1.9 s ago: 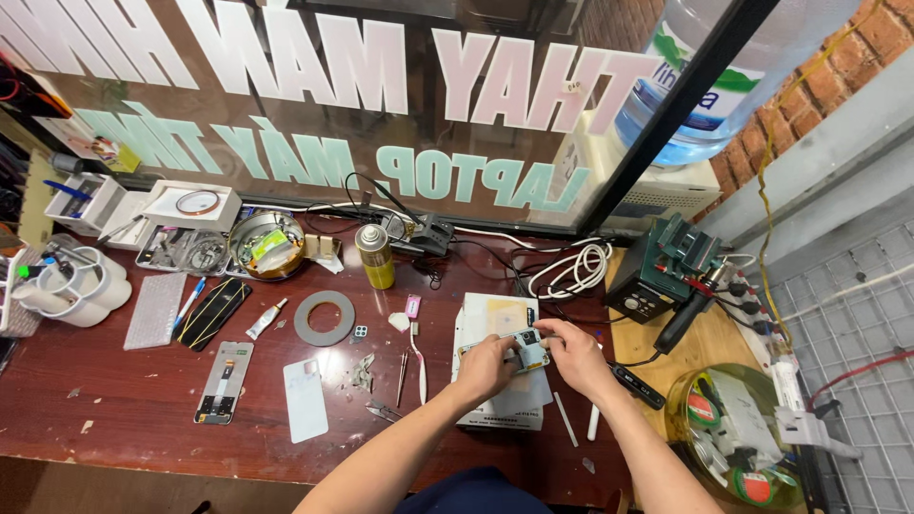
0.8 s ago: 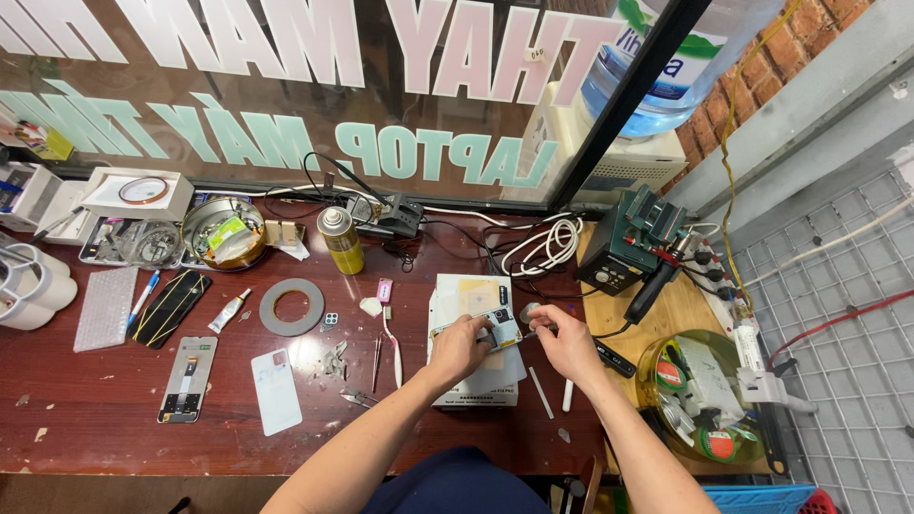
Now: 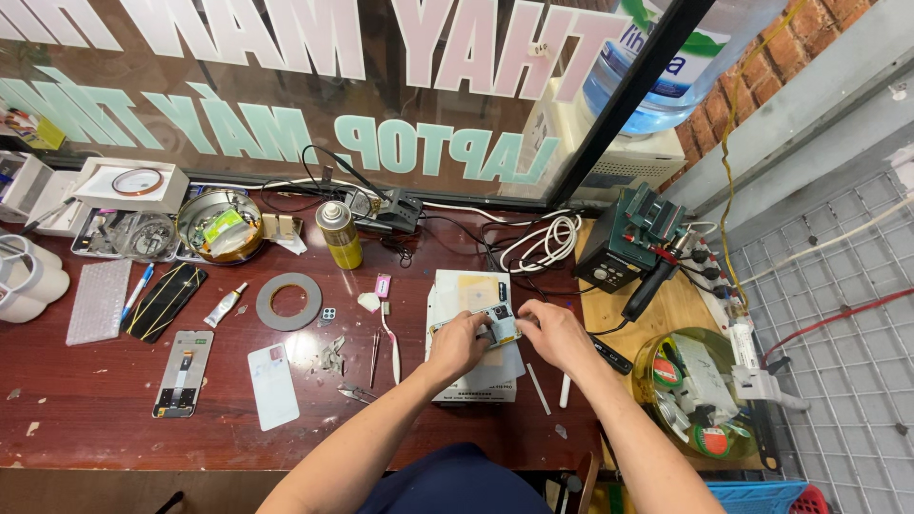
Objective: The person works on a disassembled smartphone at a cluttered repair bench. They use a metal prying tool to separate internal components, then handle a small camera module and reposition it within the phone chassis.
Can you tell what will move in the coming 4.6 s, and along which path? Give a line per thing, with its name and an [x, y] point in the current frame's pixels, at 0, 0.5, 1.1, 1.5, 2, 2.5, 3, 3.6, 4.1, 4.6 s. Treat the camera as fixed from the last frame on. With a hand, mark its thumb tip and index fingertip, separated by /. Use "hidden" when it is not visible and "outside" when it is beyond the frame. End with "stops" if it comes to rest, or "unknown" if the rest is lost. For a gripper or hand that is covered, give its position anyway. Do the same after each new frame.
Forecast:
slim metal screwdriver tool: [523, 333] [524, 331] [527, 330] [528, 329] [529, 328] [535, 324] [530, 326] [535, 328] [543, 336] [536, 329]
left hand: [486, 344]/[488, 324] [486, 345]/[489, 324] [487, 344]/[490, 324] [487, 345]/[490, 323] [488, 344]/[490, 323] [492, 345]/[489, 328] [488, 339]/[485, 336] [455, 294]/[452, 292] [446, 281]/[451, 274] [423, 270]/[426, 268]
right hand: [526, 323]/[522, 313] [528, 320]/[511, 301] [528, 322]/[509, 305] [530, 327]/[522, 308] [543, 325]/[530, 307] [527, 324]/[520, 308] [523, 319]/[523, 305] [533, 318]/[533, 309] [548, 324]/[546, 315] [534, 316]/[535, 305]

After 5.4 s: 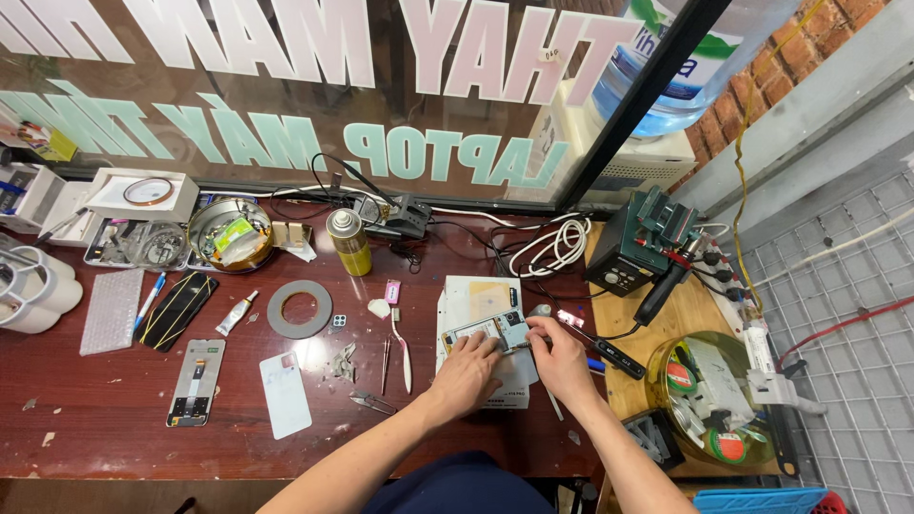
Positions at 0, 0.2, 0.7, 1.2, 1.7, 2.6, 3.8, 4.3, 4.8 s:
opened smartphone chassis: [487, 337] [487, 338] [485, 335] [484, 336] [485, 339] [492, 335] [494, 336] [496, 335] [490, 317]
slim metal screwdriver tool: [534, 341] [526, 342] [517, 342] hidden hidden [543, 328] [579, 332] [560, 344] [561, 346]
left hand: [496, 386]/[499, 351] [493, 384]/[500, 351] [493, 385]/[500, 352] [493, 384]/[499, 353] [494, 385]/[499, 355] [505, 350]/[504, 333] [487, 364]/[485, 318] [491, 364]/[486, 319] [487, 345]/[475, 305]
right hand: [533, 335]/[531, 320] [531, 338]/[524, 324] [518, 338]/[514, 330] [518, 337]/[495, 326] [514, 327]/[501, 318] [541, 329]/[530, 314] [581, 328]/[574, 313] [534, 362]/[533, 352] [529, 369]/[529, 365]

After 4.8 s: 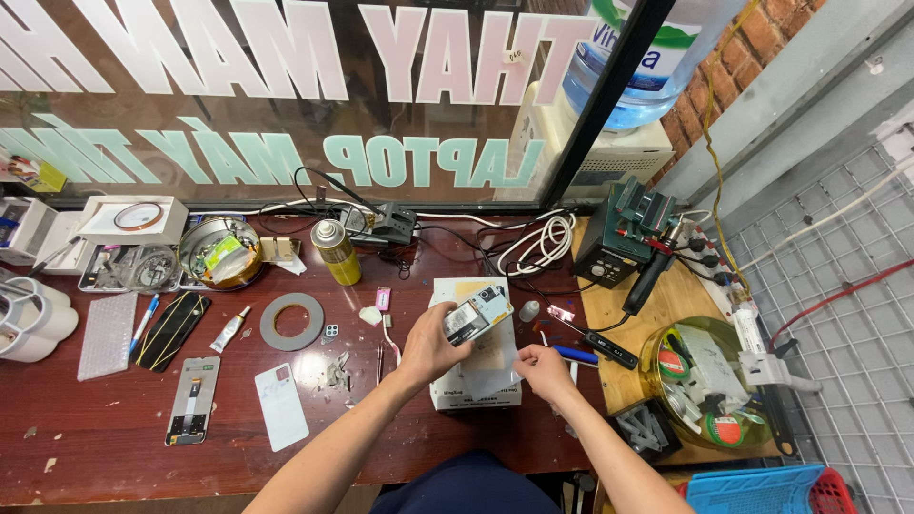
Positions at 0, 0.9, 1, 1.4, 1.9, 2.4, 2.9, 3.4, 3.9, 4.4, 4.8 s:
opened smartphone chassis: [473, 317] [491, 335] [486, 335] [486, 335] [485, 334] [485, 335] [493, 337] [494, 336] [492, 337] [482, 337] [484, 340]
slim metal screwdriver tool: [544, 341] [517, 331] [501, 334] [479, 337] [459, 330] [449, 331] [446, 332] [458, 329] stops
left hand: [468, 343]/[453, 305] [455, 355]/[436, 320] [446, 353]/[434, 325] [455, 359]/[442, 321] [454, 355]/[451, 335] [456, 360]/[453, 345] [458, 348]/[457, 343] [459, 346]/[460, 340] [456, 351]/[456, 343] [448, 344]/[439, 324] [447, 341]/[452, 328]
right hand: [514, 366]/[514, 362] [505, 329]/[504, 315] [491, 335]/[490, 319] [476, 334]/[475, 320] [460, 329]/[459, 318] [453, 330]/[457, 322] [455, 325]/[442, 319] [463, 323]/[450, 318] [461, 326]/[445, 313] [470, 319]/[464, 304] [464, 318]/[461, 305]

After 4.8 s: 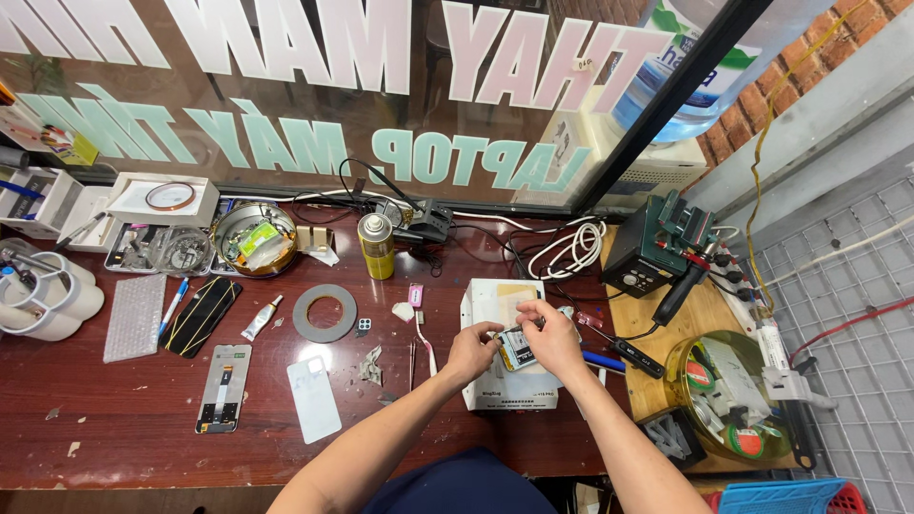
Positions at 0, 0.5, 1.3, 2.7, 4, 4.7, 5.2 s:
slim metal screwdriver tool: [520, 327] [516, 328] [511, 329] [502, 330] [505, 330] [488, 333] [504, 328]
right hand: [524, 321]/[521, 308] [515, 316]/[521, 314] [515, 305]/[512, 301] [515, 322]/[509, 329] [516, 330]/[509, 331] [516, 341]/[512, 334] [516, 334]/[511, 325]

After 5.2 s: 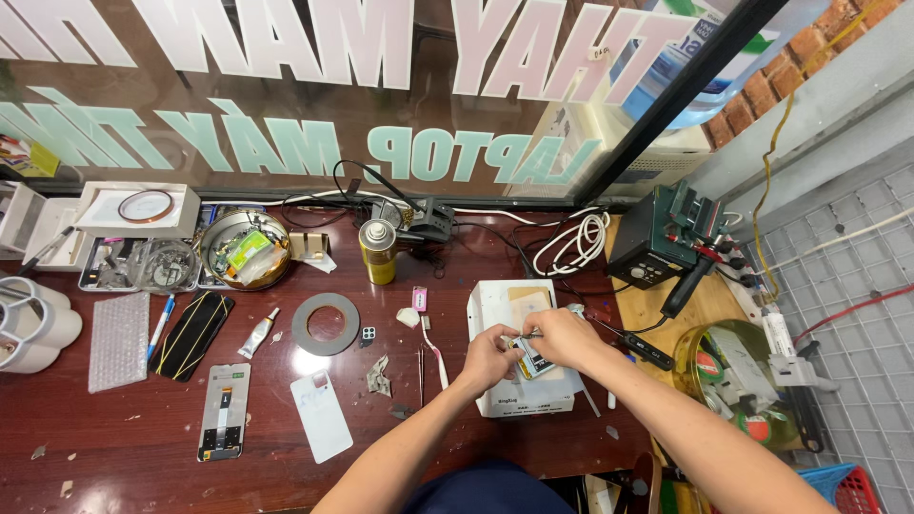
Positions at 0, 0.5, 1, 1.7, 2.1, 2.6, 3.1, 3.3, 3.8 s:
right hand: [536, 344]/[529, 333] [533, 323]/[535, 309] [538, 329]/[534, 315] [520, 339]/[514, 322] [514, 329]/[517, 326] [520, 330]/[522, 321] [523, 329]/[504, 328] stops

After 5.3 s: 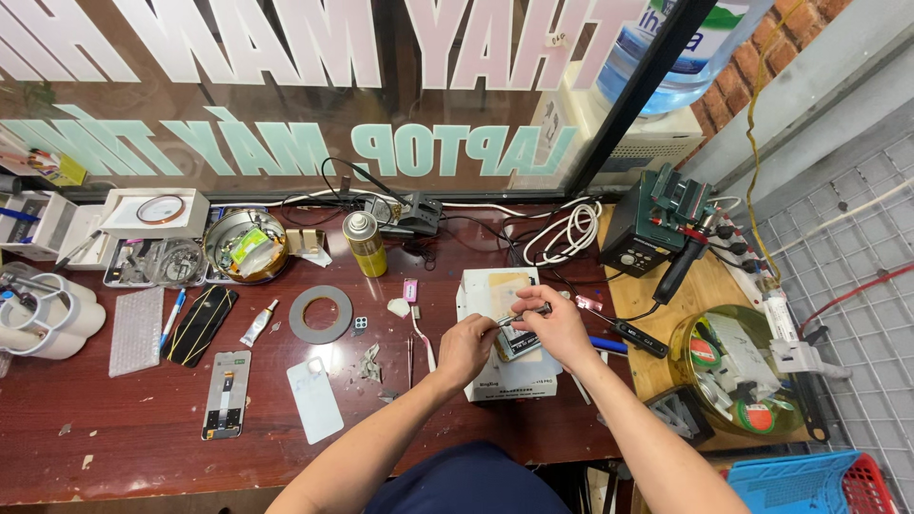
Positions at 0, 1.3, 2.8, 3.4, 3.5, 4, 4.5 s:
slim metal screwdriver tool: [521, 314] [573, 346] [502, 343] [499, 343] [499, 341] stops
left hand: [498, 331]/[496, 329] [459, 280]/[472, 271] [509, 364]/[485, 322] [508, 363]/[490, 327] stops
right hand: [526, 314]/[519, 296] [586, 339]/[587, 332] [508, 349]/[495, 330] [505, 346]/[478, 337] [499, 338]/[486, 332] stops

